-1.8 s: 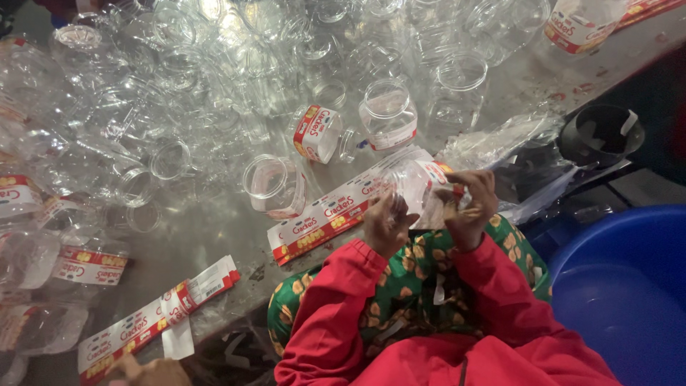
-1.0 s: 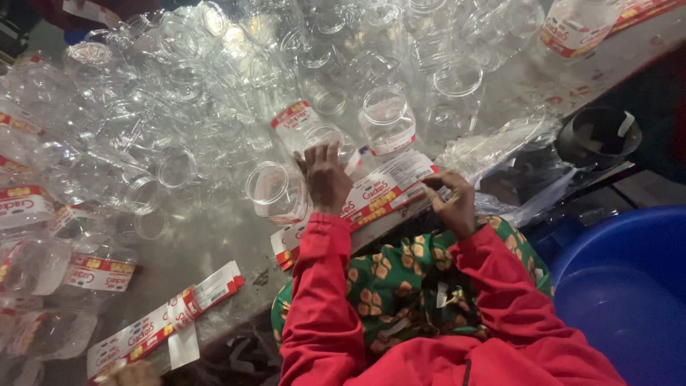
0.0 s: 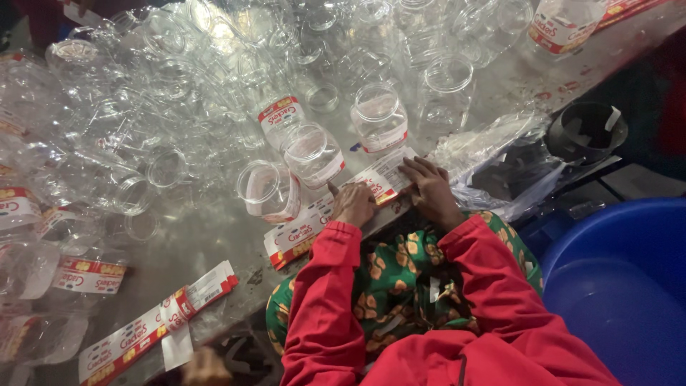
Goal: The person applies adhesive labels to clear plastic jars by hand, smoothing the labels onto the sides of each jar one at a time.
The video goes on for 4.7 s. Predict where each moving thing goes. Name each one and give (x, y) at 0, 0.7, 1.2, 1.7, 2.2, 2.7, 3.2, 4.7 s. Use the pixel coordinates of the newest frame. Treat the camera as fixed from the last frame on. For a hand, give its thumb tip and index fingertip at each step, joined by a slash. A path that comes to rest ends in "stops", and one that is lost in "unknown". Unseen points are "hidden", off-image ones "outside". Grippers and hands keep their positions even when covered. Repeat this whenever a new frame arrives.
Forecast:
red and white Crackers label: (345, 204) (345, 206) (344, 207) (356, 198) (333, 207) (327, 209) (327, 209) (333, 219)
left hand: (370, 204)/(373, 202) (373, 207)/(369, 201) (372, 207)/(369, 201) (347, 186)/(352, 183) (380, 210)/(377, 201) (391, 212)/(387, 206) (392, 210)/(389, 202) (386, 218)/(384, 217)
right hand: (402, 192)/(401, 167) (400, 188)/(396, 170) (399, 186)/(396, 172) (401, 193)/(397, 177) (402, 205)/(393, 187) (402, 197)/(400, 188) (396, 199)/(396, 194) (393, 218)/(378, 194)

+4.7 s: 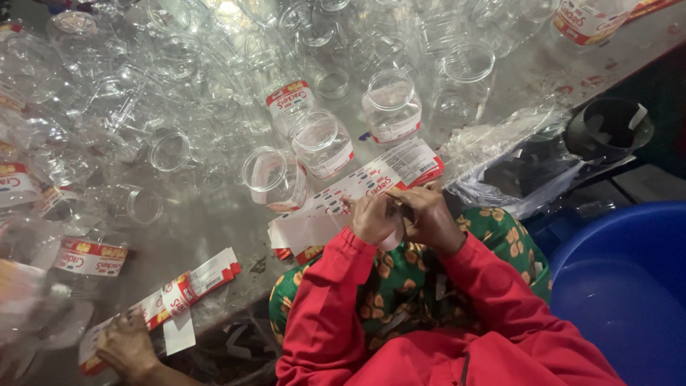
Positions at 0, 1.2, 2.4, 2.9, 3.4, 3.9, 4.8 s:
red and white Crackers label: (345, 214) (396, 217) (387, 211) (404, 207) (403, 216) (412, 214) (507, 202)
left hand: (394, 212)/(392, 211) (394, 209)/(392, 207) (392, 218)/(388, 213) (409, 207)/(402, 204) (399, 212)/(400, 211) (412, 218)/(418, 210) (443, 89)/(449, 78)
right hand: (403, 213)/(388, 188) (439, 177)/(431, 167) (440, 204)/(426, 188) (425, 203)/(417, 190) (420, 197)/(410, 190) (434, 197)/(422, 178) (555, 175)/(539, 171)

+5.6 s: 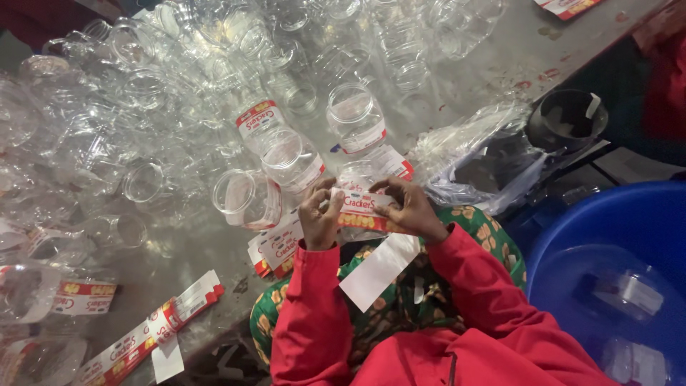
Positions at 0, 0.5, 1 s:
clear plastic jar: (361, 195) (360, 200) (375, 195)
red and white Crackers label: (375, 220) (372, 205) (377, 178)
left hand: (335, 193)/(339, 196) (331, 192)/(332, 197) (338, 191)/(335, 179)
right hand: (377, 208)/(375, 189) (391, 200)/(378, 172) (374, 197)/(369, 177)

